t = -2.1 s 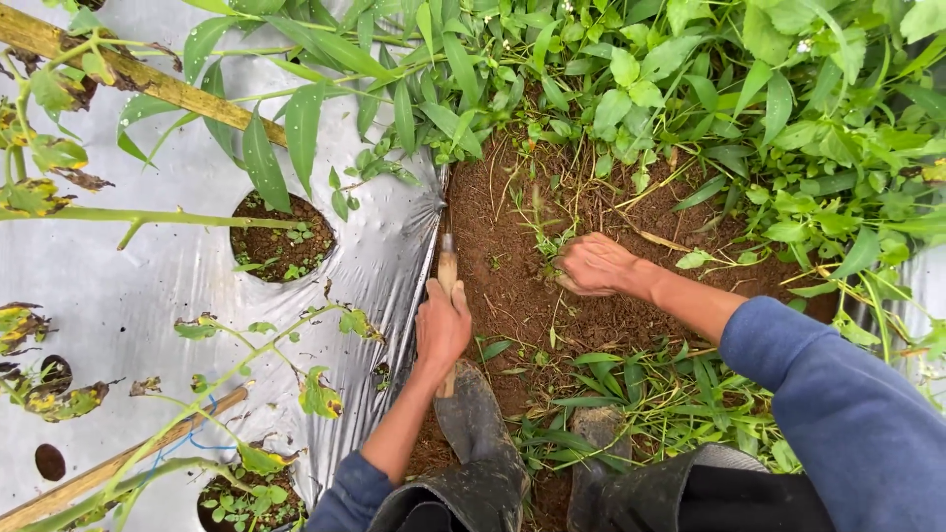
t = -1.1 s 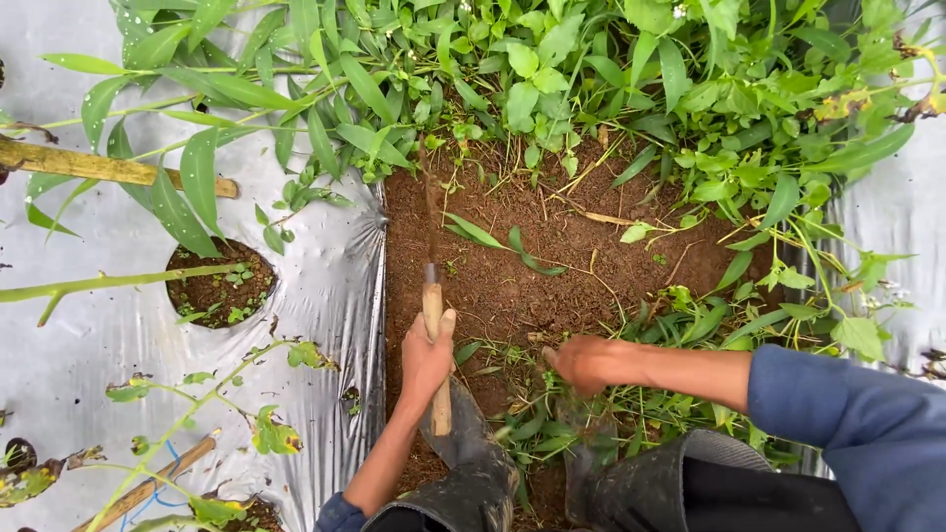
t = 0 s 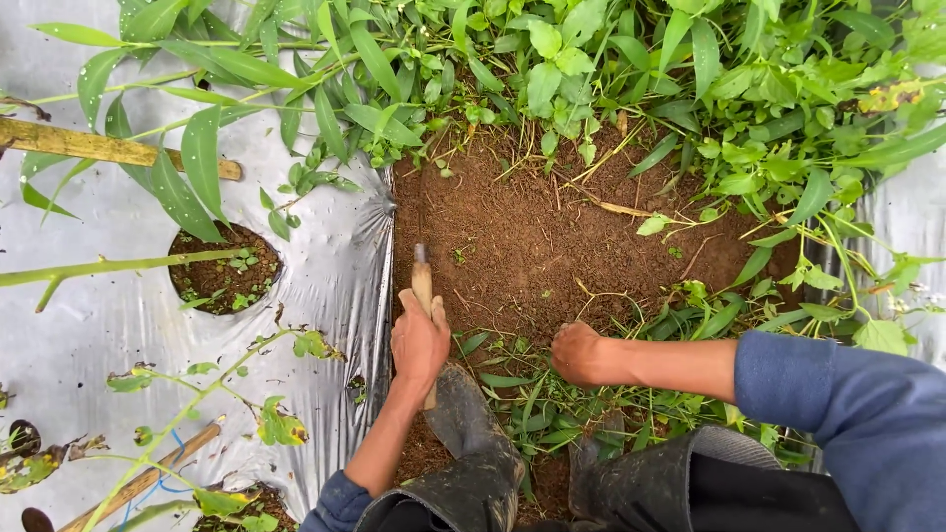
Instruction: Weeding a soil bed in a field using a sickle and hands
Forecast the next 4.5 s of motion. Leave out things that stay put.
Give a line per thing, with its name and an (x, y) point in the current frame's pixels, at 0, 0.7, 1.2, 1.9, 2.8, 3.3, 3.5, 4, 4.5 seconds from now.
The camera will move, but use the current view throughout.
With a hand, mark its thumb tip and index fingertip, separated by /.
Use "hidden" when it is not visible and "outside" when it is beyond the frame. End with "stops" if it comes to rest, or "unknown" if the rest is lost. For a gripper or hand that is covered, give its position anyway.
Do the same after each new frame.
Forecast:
sickle with wooden handle: (420, 257) (474, 339) (516, 315) (508, 313) (498, 289) (637, 253) (683, 227) (577, 309) (626, 287)
bunch of leafy green weeds: (806, 222) (806, 222) (806, 222) (806, 222) (823, 220) (834, 286) (855, 295) (794, 324) (766, 356)
left hand: (440, 307)/(437, 306) (459, 372)/(467, 365) (498, 361)/(493, 360) (501, 374)/(494, 371) (508, 344)/(489, 344) (609, 292)/(601, 291) (640, 263)/(636, 279) (542, 338)/(533, 356) (588, 317)/(566, 313)
right hand: (571, 364)/(580, 362) (563, 373)/(584, 377) (579, 376)/(577, 357) (555, 267)/(553, 247) (705, 182)/(735, 130) (757, 236)/(762, 232) (754, 229)/(766, 226) (696, 306)/(694, 313) (671, 362)/(659, 351)

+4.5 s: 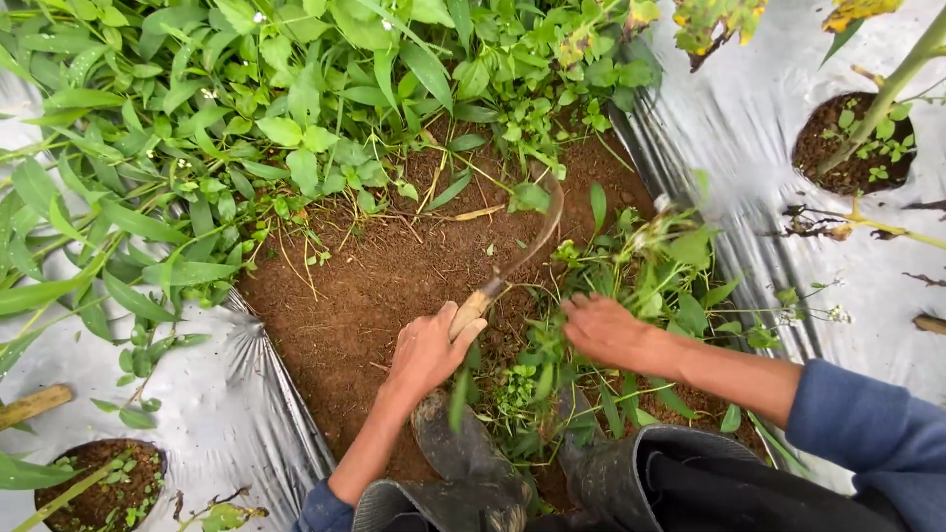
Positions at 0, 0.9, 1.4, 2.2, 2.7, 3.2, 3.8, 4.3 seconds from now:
sickle with wooden handle: (497, 285) (500, 241) (515, 215) (508, 248) (515, 251) (533, 242) (526, 191) (518, 239)
bunch of leafy green weeds: (643, 281) (666, 281) stops
left hand: (476, 332)/(460, 336) (488, 283)/(474, 289) (501, 254)/(488, 269) (494, 294)/(480, 303) (498, 288)/(484, 294) (513, 274)/(504, 287) (510, 224)/(497, 240) (513, 272)/(507, 288)
right hand: (572, 329)/(565, 320) (591, 320)/(572, 298) (618, 326)/(570, 294) (606, 322)/(571, 297) (597, 328)/(570, 297) stops

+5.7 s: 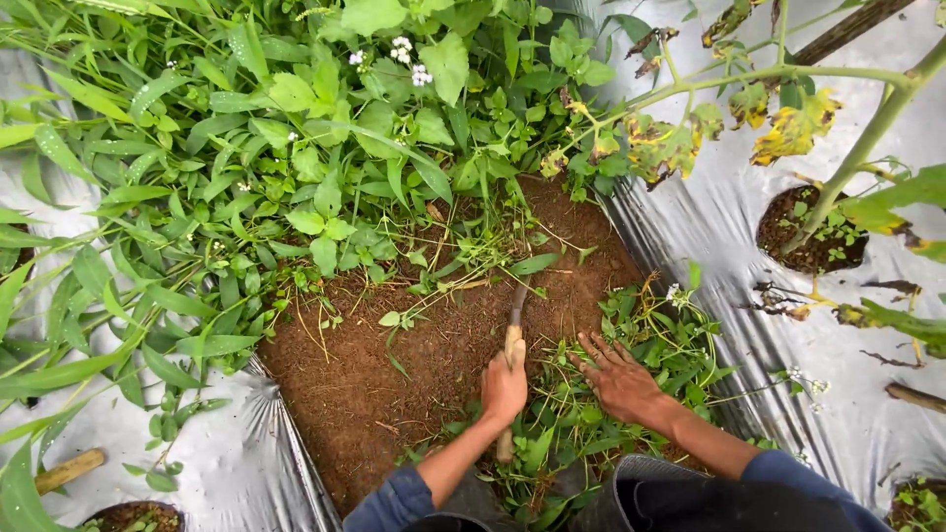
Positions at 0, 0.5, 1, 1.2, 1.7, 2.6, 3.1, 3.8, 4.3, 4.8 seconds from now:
sickle with wooden handle: (516, 315) (500, 326) (521, 349) (544, 351) (471, 342) (478, 380) (484, 279) (489, 348) (527, 285) (524, 302)
left hand: (513, 352)/(515, 365) (502, 355)/(500, 371) (524, 393)/(531, 419) (527, 394)/(521, 414) (446, 382)/(442, 374) (454, 429)/(444, 399) (456, 331)/(467, 290) (480, 394)/(468, 389) (515, 321)/(504, 323) (517, 336)/(503, 332)
right hand: (596, 387)/(568, 359) (595, 388)/(569, 362) (608, 393)/(570, 357) (602, 394)/(570, 359) (599, 387)/(570, 361) (583, 385)/(584, 369) (568, 408)/(578, 385) (590, 302)/(563, 276) (571, 388)/(589, 363) (568, 382)/(578, 347)

